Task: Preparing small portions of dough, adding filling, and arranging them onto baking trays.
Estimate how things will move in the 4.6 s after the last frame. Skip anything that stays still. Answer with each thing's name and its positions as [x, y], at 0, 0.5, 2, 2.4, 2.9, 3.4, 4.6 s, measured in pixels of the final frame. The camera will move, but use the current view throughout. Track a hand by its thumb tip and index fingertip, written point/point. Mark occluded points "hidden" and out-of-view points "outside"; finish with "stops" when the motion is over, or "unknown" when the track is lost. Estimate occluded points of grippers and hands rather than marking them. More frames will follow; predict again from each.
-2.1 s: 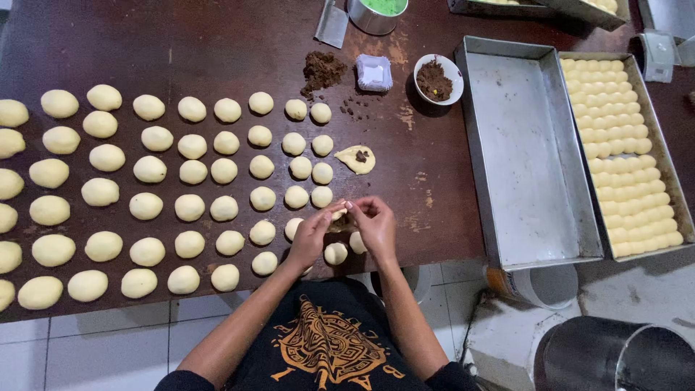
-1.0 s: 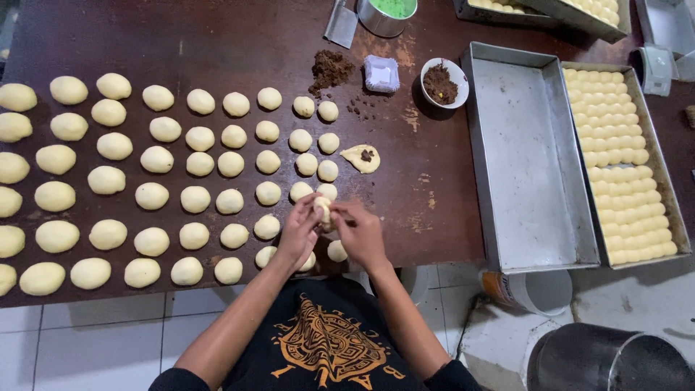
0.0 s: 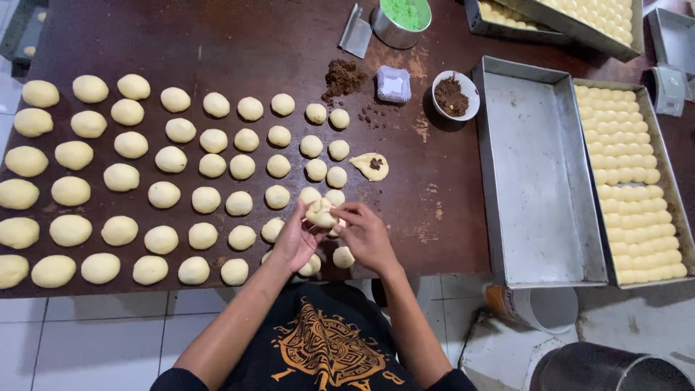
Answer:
left hand: [296, 199]/[323, 201] [310, 203]/[331, 207] [312, 207]/[328, 200] [304, 208]/[322, 202] [307, 208]/[319, 200] [309, 209]/[324, 203] [306, 204]/[323, 200]

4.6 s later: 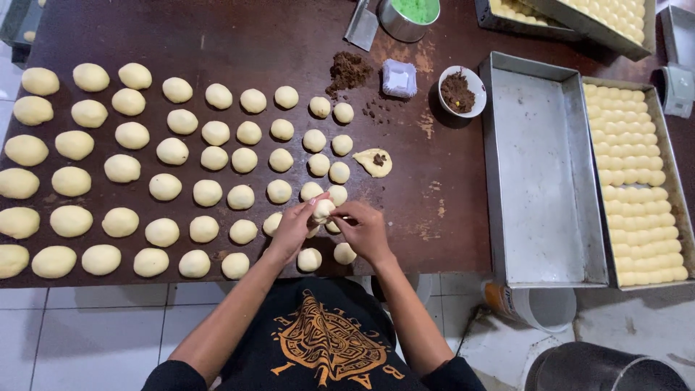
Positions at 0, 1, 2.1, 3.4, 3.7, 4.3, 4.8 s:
filled dough ball: [323, 211] [348, 215] [372, 210] [360, 214] stops
dough piece with chocolate filling: [375, 162] [375, 162] [375, 162] [379, 170] [370, 190] [351, 205] [344, 206]
left hand: [313, 199]/[330, 195] [338, 207]/[349, 202] [333, 210]/[339, 204] [342, 197]/[345, 193] [340, 179]/[361, 181] [343, 200]/[347, 194] [335, 198]/[336, 190]
right hand: [333, 218]/[333, 210] [356, 220]/[356, 216] [354, 228]/[369, 200] [372, 183]/[378, 167] [371, 197]/[372, 186] [357, 225]/[360, 207] [354, 206]/[353, 194]

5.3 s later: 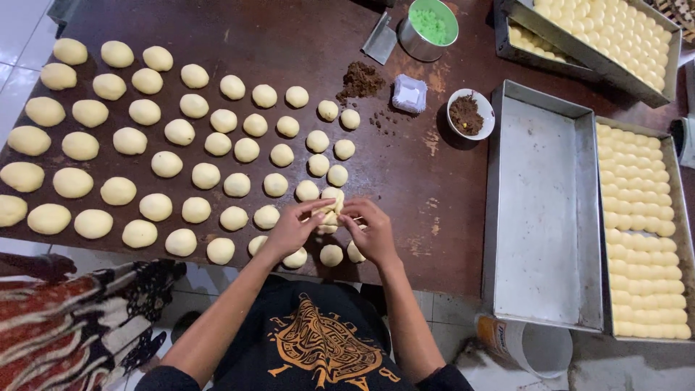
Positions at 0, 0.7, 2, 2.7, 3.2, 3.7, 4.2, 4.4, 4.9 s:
dough piece with chocolate filling: [331, 206] [322, 207] [306, 209] [322, 202] [330, 201] [330, 206] [332, 206] [333, 206] [342, 209]
left hand: [325, 217]/[335, 202] [306, 195]/[329, 199] [295, 196]/[317, 190] [306, 199]/[319, 193] [314, 193]/[329, 182] [313, 191]/[334, 186] [312, 199]/[329, 192] [318, 204]/[330, 195] [329, 204]/[338, 196]
right hand: [342, 217]/[344, 207] [328, 215]/[333, 204] [311, 217]/[317, 207] [334, 200]/[334, 193] [338, 206]/[340, 197] [340, 211]/[340, 202] [339, 210]/[343, 200] [343, 208]/[345, 204] [355, 211]/[354, 203]

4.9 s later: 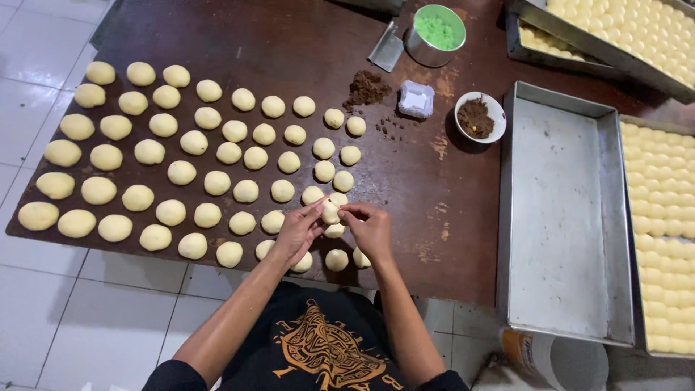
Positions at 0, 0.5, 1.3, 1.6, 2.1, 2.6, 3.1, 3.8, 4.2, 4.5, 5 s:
dough piece with chocolate filling: [330, 211] [331, 211] [334, 211] [332, 211] [335, 221] [342, 220] [339, 215] [357, 192] [368, 190] stops
left hand: [318, 206]/[329, 198] [323, 204]/[337, 200] [329, 205]/[335, 197] [327, 206]/[334, 196] [323, 208]/[333, 204] [327, 209]/[341, 209] [325, 212]/[336, 202] [292, 231]/[306, 228] [325, 225]/[341, 221] [380, 283]/[396, 269] unknown
right hand: [342, 212]/[342, 205] [343, 218]/[343, 211] [343, 212]/[343, 208] [341, 212]/[343, 206] [342, 225]/[341, 216] [348, 223]/[348, 215] [345, 226]/[349, 204] [352, 205]/[364, 178] [361, 207]/[378, 180] [392, 230]/[403, 216] [377, 239]/[381, 230]

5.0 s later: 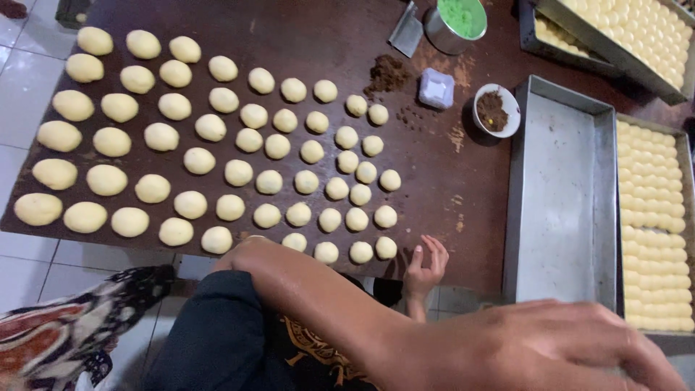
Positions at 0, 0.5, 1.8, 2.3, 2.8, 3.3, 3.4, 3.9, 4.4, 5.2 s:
blue-grey baking tray with spaced dough balls: hidden hidden outside outside outside outside outside [155, 36] [218, 40] outside
round dough ball: hidden hidden outside outside outside outside outside [139, 97] [221, 89] [232, 14]
right hand: [420, 248]/[424, 239] [375, 229]/[376, 218] [150, 175]/[146, 171] [66, 110]/[78, 94] [30, 76]/[57, 61] [182, 140]/[200, 129] [208, 147]/[222, 134] [338, 200]/[339, 203] [386, 159]/[406, 153] [379, 25]/[375, 6]

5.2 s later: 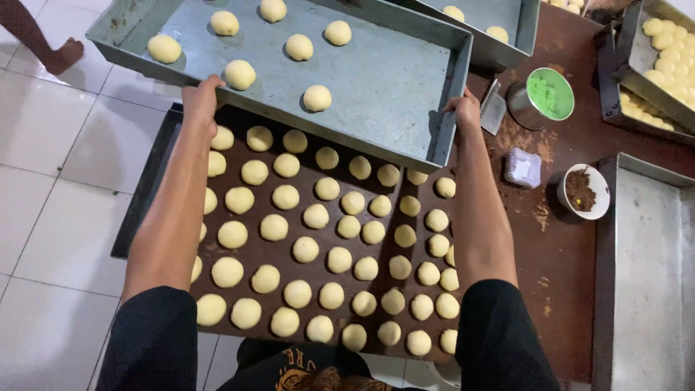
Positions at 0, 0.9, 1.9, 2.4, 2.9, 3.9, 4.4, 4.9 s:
dough piece with chocolate filling: [415, 254] [415, 254] [415, 254] [415, 254] [502, 264] [371, 119] [369, 125] [377, 130]
blue-grey baking tray with spaced dough balls: [291, 67] [286, 63] [272, 68] [296, 80] stops
round dough ball: [317, 98] [317, 101] [314, 97] [328, 111] stops
left hand: [218, 77]/[209, 78] [234, 94]/[217, 99] [225, 92]/[204, 99] [173, 231]/[167, 220] [224, 286]/[218, 277] [197, 267]/[195, 258] [194, 261]/[192, 252] [196, 258]/[194, 250]
right hand: [451, 101]/[447, 83] [433, 94]/[435, 77] [459, 142]/[461, 126] [510, 279]/[525, 268] [485, 266]/[492, 250] [356, 126]/[370, 105] [361, 132]/[371, 117] [325, 120]/[327, 99]

